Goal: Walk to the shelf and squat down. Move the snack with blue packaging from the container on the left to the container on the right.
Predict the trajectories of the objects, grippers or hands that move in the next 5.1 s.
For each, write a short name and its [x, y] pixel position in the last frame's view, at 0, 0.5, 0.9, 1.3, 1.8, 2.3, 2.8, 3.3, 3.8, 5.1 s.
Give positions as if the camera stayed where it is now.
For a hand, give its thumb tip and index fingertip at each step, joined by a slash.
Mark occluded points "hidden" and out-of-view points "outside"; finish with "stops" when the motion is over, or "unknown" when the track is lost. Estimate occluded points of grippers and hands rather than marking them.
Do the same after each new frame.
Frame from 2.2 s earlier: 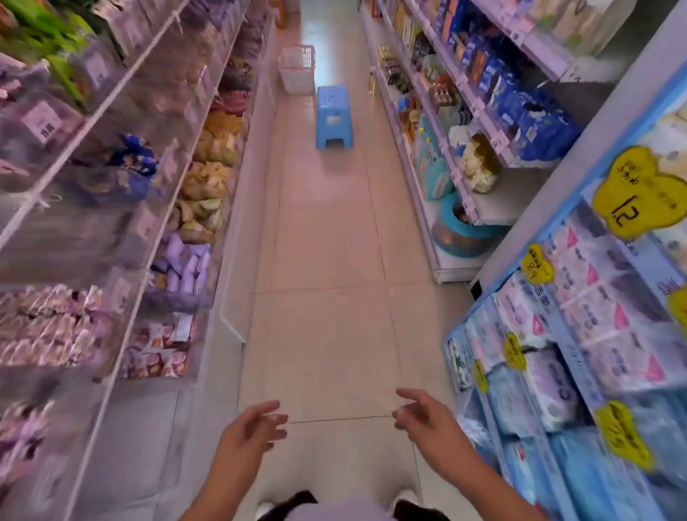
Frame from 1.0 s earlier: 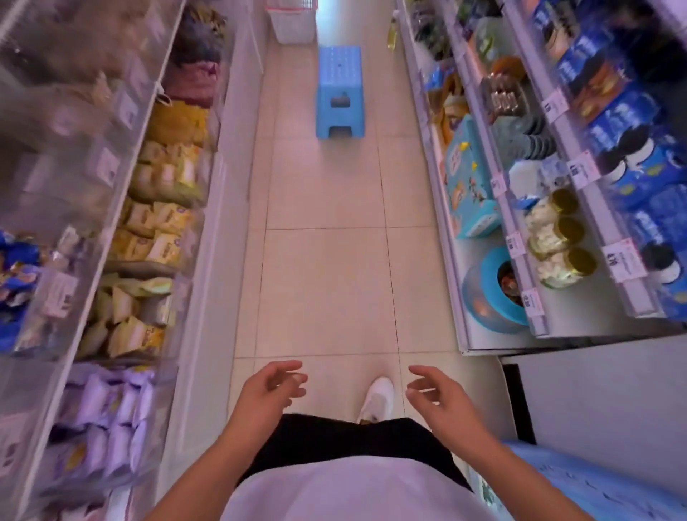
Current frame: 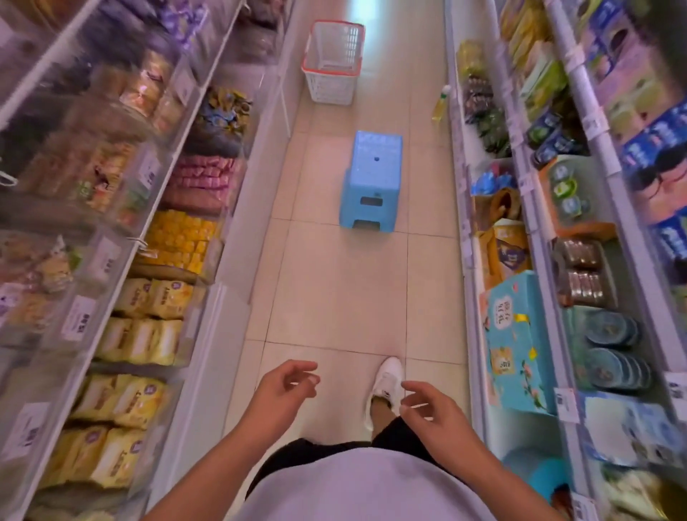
bunch of blue snack cups: hidden hidden hidden hidden hidden hidden hidden hidden [218, 134] [243, 85]
left hand: [313, 380]/[318, 370] [311, 223]/[312, 216] [274, 137]/[277, 132] [278, 85]/[279, 81] [236, 67]/[233, 58] [238, 79]/[233, 85] [240, 118]/[222, 115] [240, 125]/[223, 119] [229, 112]/[224, 112] [219, 113]/[201, 107]
right hand: [404, 410]/[400, 388] [387, 236]/[383, 227] [340, 146]/[336, 139] [334, 94]/[329, 91] [266, 55]/[261, 59] [254, 55]/[243, 66] [248, 111]/[236, 111] [247, 121]/[226, 115] [243, 115]/[231, 105] [235, 94]/[223, 95]

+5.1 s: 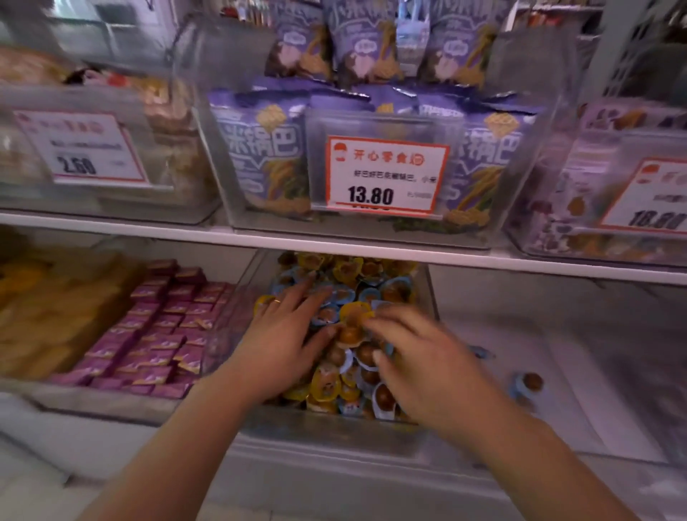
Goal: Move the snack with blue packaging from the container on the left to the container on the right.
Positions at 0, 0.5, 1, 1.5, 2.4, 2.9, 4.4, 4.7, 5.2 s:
bunch of blue snack cups: hidden [317, 362] [333, 361] [333, 364] [422, 340] [474, 350] hidden hidden hidden
bunch of blue snack cups: hidden hidden hidden hidden hidden hidden [359, 379] [352, 367] [380, 319]
left hand: [334, 328]/[331, 284] [325, 352]/[322, 318] [342, 364]/[345, 338] [341, 368]/[339, 353] [457, 356]/[432, 282] [462, 366]/[445, 294] [369, 407]/[359, 361] [354, 373]/[354, 347] [368, 311]/[373, 301]
right hand: [374, 349]/[362, 319] [356, 374]/[357, 331] [379, 346]/[373, 311] [375, 353]/[360, 312] [425, 305]/[405, 301] [463, 330]/[457, 327] [395, 401]/[390, 353] [373, 394]/[368, 360] [399, 309]/[374, 309]

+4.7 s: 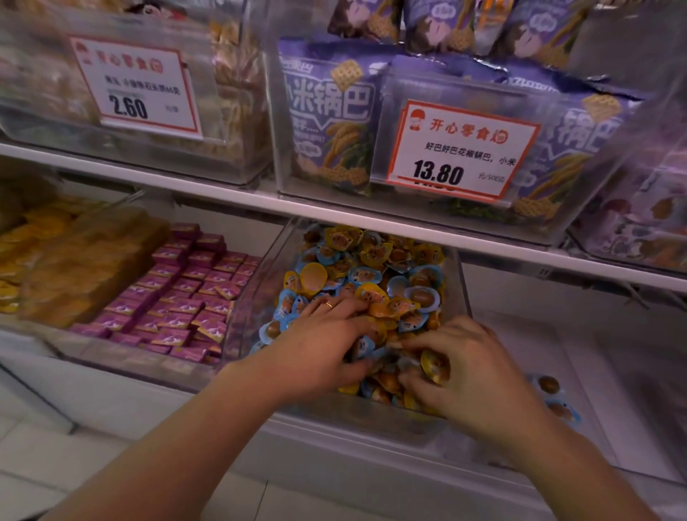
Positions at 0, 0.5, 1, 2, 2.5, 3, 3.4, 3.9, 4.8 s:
bunch of blue snack cups: [376, 352] [419, 306] [545, 348] hidden hidden hidden hidden hidden hidden
bunch of blue snack cups: hidden hidden hidden hidden [340, 274] [343, 275] [350, 275] [422, 304] hidden
left hand: [377, 358]/[378, 333] [410, 297]/[416, 287] [483, 356]/[466, 300] [372, 300]/[377, 266] [350, 283]/[351, 267] [354, 275]/[351, 264] [363, 275]/[359, 265] [424, 286]/[436, 271] [302, 316]/[310, 303]
right hand: [398, 381]/[394, 347] [438, 299]/[412, 295] [514, 336]/[507, 327] [401, 316]/[389, 266] [380, 342]/[372, 287] [364, 336]/[365, 273] [368, 317]/[402, 300] [422, 263]/[386, 274] [426, 311]/[412, 287]

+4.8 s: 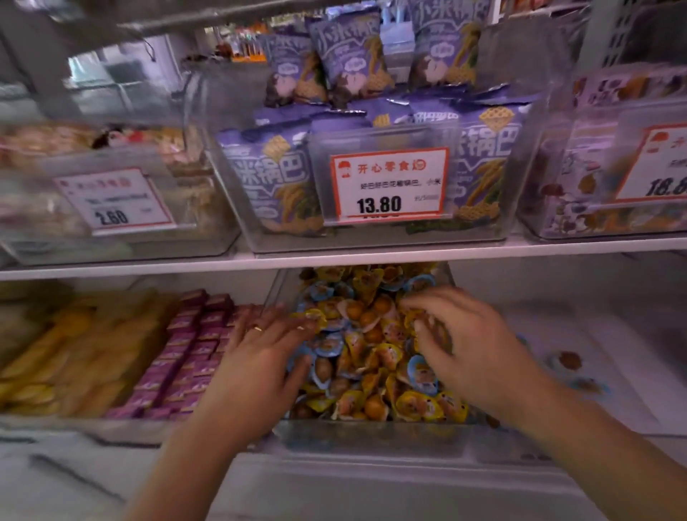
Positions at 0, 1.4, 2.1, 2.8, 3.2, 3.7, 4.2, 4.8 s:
bunch of blue snack cups: hidden [353, 337] [472, 315] hidden hidden hidden hidden hidden
blue snack cup: hidden hidden hidden hidden hidden [354, 362] [363, 357] [340, 311]
blue snack cup: hidden hidden hidden [419, 291] [419, 291] [419, 291] [423, 297] [428, 304]
left hand: [306, 355]/[314, 340] [299, 381]/[300, 345] [489, 349]/[481, 297] [358, 360]/[364, 335] [356, 359]/[354, 321] [368, 369]/[363, 328] [370, 365]/[367, 342] [351, 308]/[351, 322]
right hand: [415, 325]/[399, 304] [340, 339]/[337, 328] [472, 292]/[460, 282] [439, 344]/[424, 324] [417, 377]/[396, 334] [421, 343]/[385, 326] [421, 318]/[397, 283] [419, 313]/[398, 285]

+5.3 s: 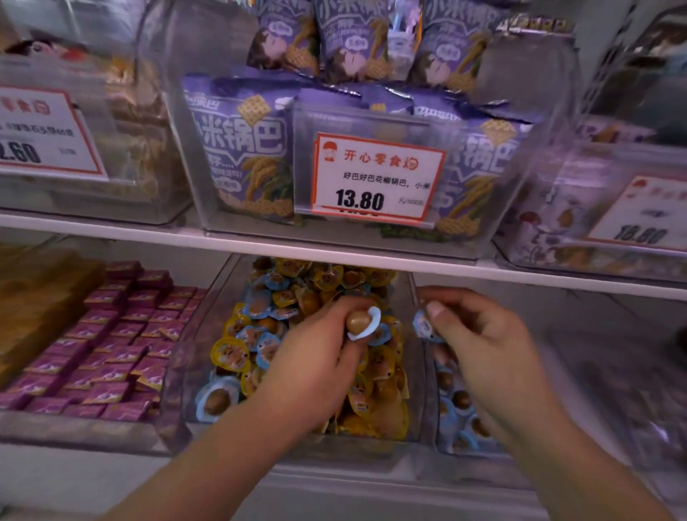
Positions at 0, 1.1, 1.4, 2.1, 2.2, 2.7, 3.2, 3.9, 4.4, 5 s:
bunch of blue snack cups: hidden [361, 353] [238, 316] [236, 346] [236, 351] [235, 375] [472, 365] hidden hidden hidden
left hand: [366, 321]/[378, 303] [372, 364]/[364, 340] [256, 315]/[239, 275] [246, 416]/[228, 366] [245, 427]/[233, 362] [260, 358]/[258, 361] [475, 410]/[453, 313] [227, 389]/[244, 378] [275, 445]/[257, 369] [285, 441]/[263, 397]
right hand: [430, 302]/[414, 299] [430, 314]/[419, 298] [345, 323]/[333, 298] [262, 355]/[259, 342] [272, 344]/[265, 333] [305, 327]/[292, 337] [449, 340]/[420, 326] [353, 349]/[323, 337] [321, 358]/[317, 353] [274, 390]/[259, 346]

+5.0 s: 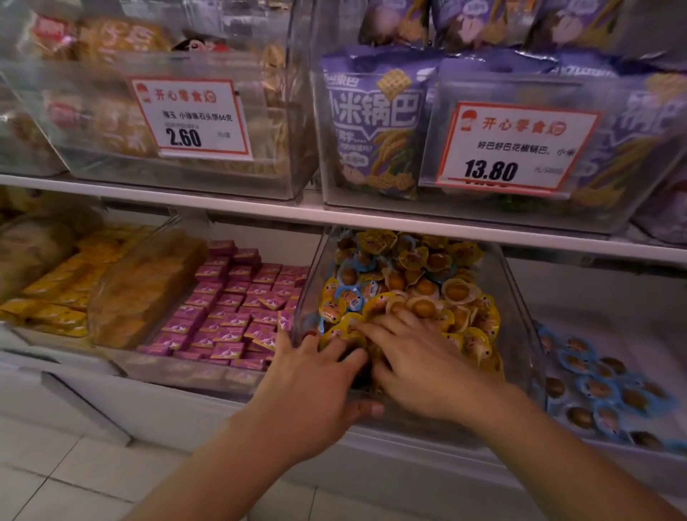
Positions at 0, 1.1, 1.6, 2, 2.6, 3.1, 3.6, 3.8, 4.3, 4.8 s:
bunch of blue snack cups: hidden [335, 327] [336, 319] [388, 308] [386, 320] [372, 301] [503, 325] [567, 308] hidden hidden
left hand: [387, 406]/[358, 366] [354, 328]/[343, 320] [352, 314]/[343, 309] [384, 296]/[382, 281] [385, 307]/[389, 301] [377, 290]/[379, 279] [520, 338]/[495, 255] [521, 334]/[497, 261] [380, 310]/[412, 301] [405, 371]/[402, 335]
right hand: [369, 360]/[351, 319] [377, 375]/[359, 343] [375, 360]/[351, 328] [456, 270]/[435, 273] [416, 310]/[406, 291] [449, 298]/[425, 289] [493, 279]/[467, 278] [548, 294]/[548, 284] [620, 278]/[587, 276] [419, 368]/[438, 372]

